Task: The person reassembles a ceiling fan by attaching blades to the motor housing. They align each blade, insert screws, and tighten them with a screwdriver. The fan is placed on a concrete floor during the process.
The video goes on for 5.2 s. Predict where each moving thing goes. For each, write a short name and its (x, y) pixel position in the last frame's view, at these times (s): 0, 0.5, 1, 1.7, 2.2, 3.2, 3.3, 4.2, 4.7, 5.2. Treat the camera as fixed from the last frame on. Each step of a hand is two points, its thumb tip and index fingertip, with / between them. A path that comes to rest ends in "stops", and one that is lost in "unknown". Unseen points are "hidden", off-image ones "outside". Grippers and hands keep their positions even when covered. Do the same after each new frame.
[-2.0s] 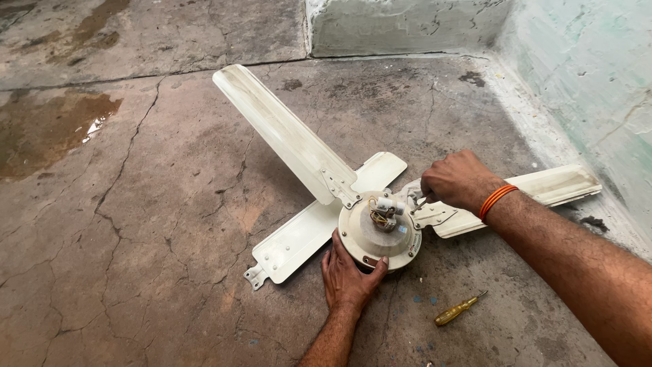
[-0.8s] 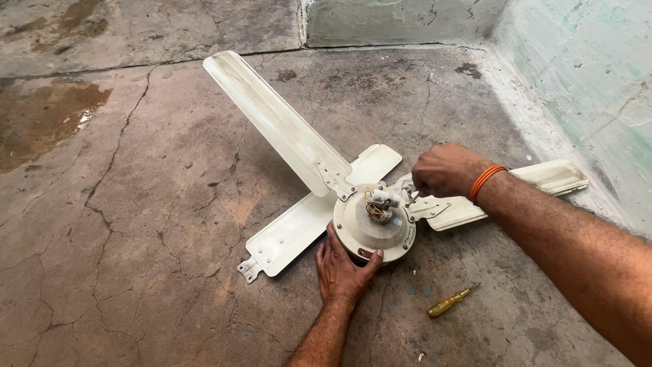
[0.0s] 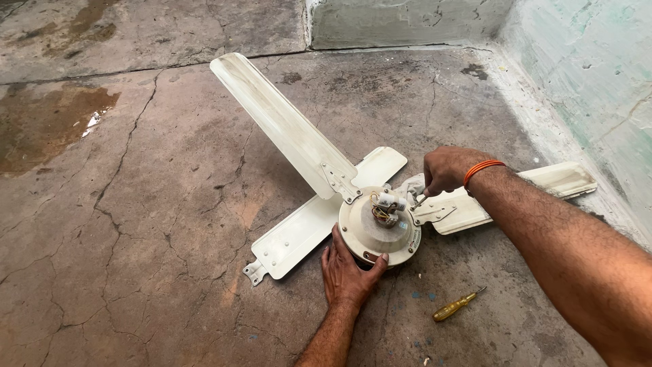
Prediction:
right hand: (427, 196)/(434, 191) (432, 204)/(429, 193) (433, 200)/(435, 191) (430, 196)/(443, 191) (434, 191)/(448, 199) (430, 198)/(434, 196) (429, 199)/(434, 196) (441, 207)/(434, 198) (434, 186)/(454, 187) (430, 184)/(452, 187)

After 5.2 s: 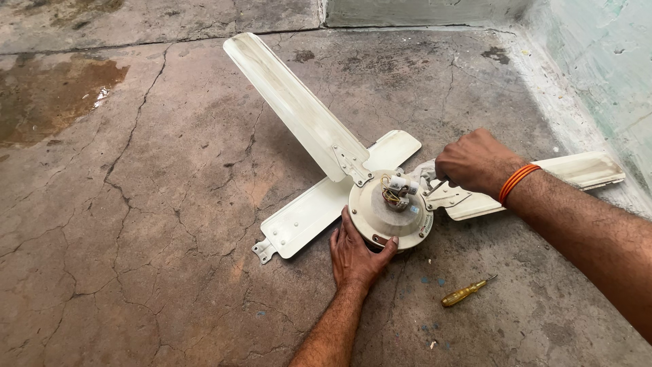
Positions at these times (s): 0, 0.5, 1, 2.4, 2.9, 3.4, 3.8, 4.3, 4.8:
black-handled screwdriver: (442, 181) (444, 178) (437, 182) (447, 184) (463, 194) (464, 195) (458, 193) (457, 204) (461, 207)
right hand: (445, 170)/(468, 174) (450, 182)/(454, 178) (451, 176)/(467, 180) (445, 184)/(454, 184) (465, 201)/(465, 195) (470, 205)/(469, 195) (462, 200)/(460, 194) (462, 214)/(462, 209) (467, 222)/(464, 211)

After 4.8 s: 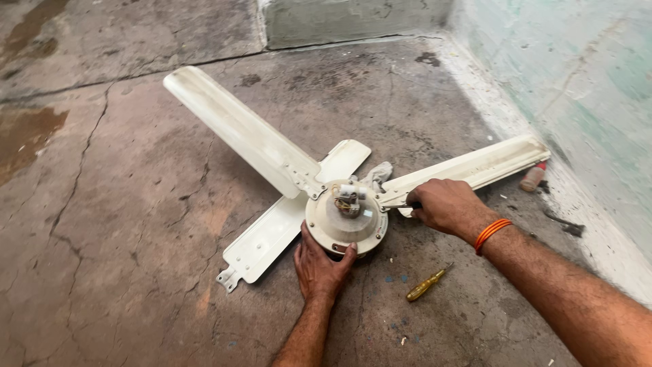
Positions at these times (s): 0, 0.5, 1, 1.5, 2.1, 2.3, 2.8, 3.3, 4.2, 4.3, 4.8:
black-handled screwdriver: (412, 205) (435, 216) (410, 262) (413, 255) stops
small bottle with red cap: (533, 176) (533, 176) (533, 176) (533, 176) (533, 176) (541, 178) (541, 178) (547, 173) (522, 204) (488, 209) (427, 222)
left hand: (358, 248)/(299, 222) (355, 248)/(302, 223) (352, 246)/(300, 221) (351, 244)/(299, 221) (347, 246)/(296, 224) (347, 248)/(296, 224) (343, 248)/(293, 224) (346, 248)/(295, 222) (353, 245)/(299, 220) stops
right hand: (417, 218)/(414, 208) (434, 222)/(437, 214) (417, 257)/(417, 247) (492, 227)/(497, 219) (538, 197)/(561, 184) (536, 190)/(560, 176) (530, 185)/(548, 171) (527, 182)/(539, 172) (502, 202)/(516, 200) (468, 214)/(483, 207) (418, 236)/(437, 215)

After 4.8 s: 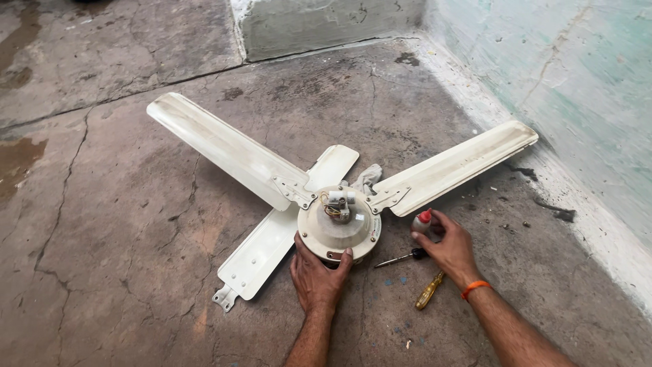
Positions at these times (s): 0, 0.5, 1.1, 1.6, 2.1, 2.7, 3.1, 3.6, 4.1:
black-handled screwdriver: (410, 256) (412, 254) (424, 201) (409, 189) (407, 187) (404, 187) (396, 189) (389, 188) (385, 190)
right hand: (416, 237)/(431, 215) (424, 262)/(424, 250) (432, 212)/(430, 204) (415, 195)/(413, 187) (409, 192)/(409, 185) (406, 191)/(409, 183) (396, 190)/(400, 184) (387, 183)/(406, 180) (381, 184)/(398, 179)

